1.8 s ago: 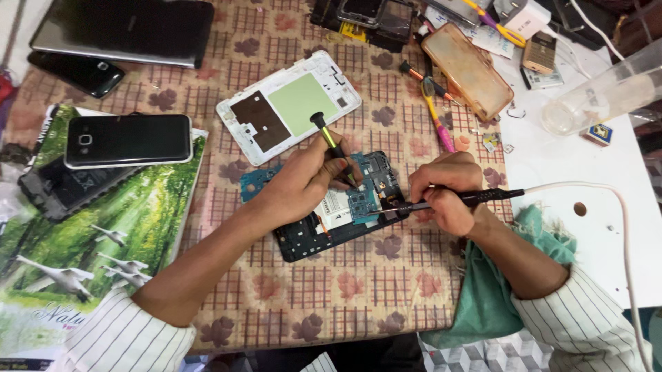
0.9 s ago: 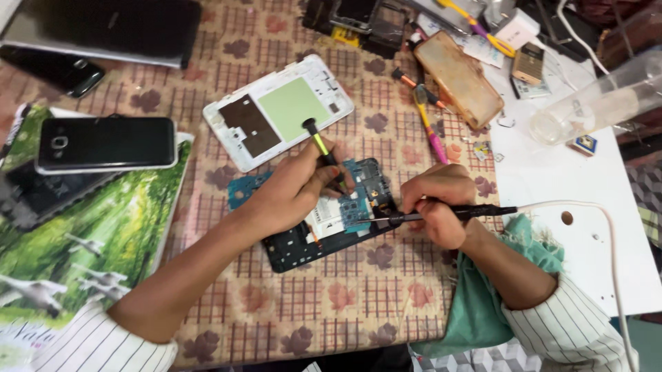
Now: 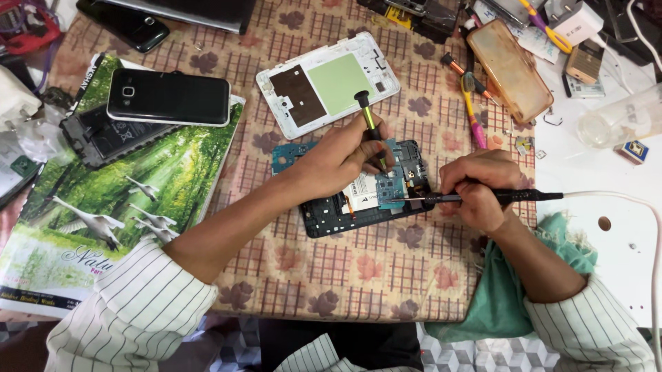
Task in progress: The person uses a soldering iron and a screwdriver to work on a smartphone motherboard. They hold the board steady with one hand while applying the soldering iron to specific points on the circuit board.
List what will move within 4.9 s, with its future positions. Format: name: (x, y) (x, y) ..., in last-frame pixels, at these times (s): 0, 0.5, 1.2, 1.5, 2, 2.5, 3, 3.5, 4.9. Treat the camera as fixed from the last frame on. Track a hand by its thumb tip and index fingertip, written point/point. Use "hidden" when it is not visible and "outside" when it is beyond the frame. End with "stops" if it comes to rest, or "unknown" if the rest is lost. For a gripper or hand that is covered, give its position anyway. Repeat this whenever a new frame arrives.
black soldering iron: (482, 197) (480, 197) (475, 200) (472, 199) (472, 200) (469, 203) (470, 202) (463, 206) (467, 196)
green and black screwdriver: (372, 132) (370, 133) (368, 134) (367, 135) (368, 135) (365, 133) (365, 136) (360, 139) (367, 130)
left hand: (379, 144)/(386, 136) (377, 144)/(384, 135) (374, 146)/(382, 136) (372, 147)/(380, 139) (372, 147)/(379, 139) (368, 145)/(380, 135) (368, 145)/(378, 141) (365, 150)/(376, 141) (371, 141)/(378, 136)
right hand: (447, 193)/(452, 191) (462, 187)/(450, 190) (458, 187)/(445, 193) (458, 188)/(446, 195) (457, 190)/(446, 194) (451, 191)/(443, 196) (448, 192)/(442, 194) (443, 196)/(438, 201) (434, 194)/(442, 190)

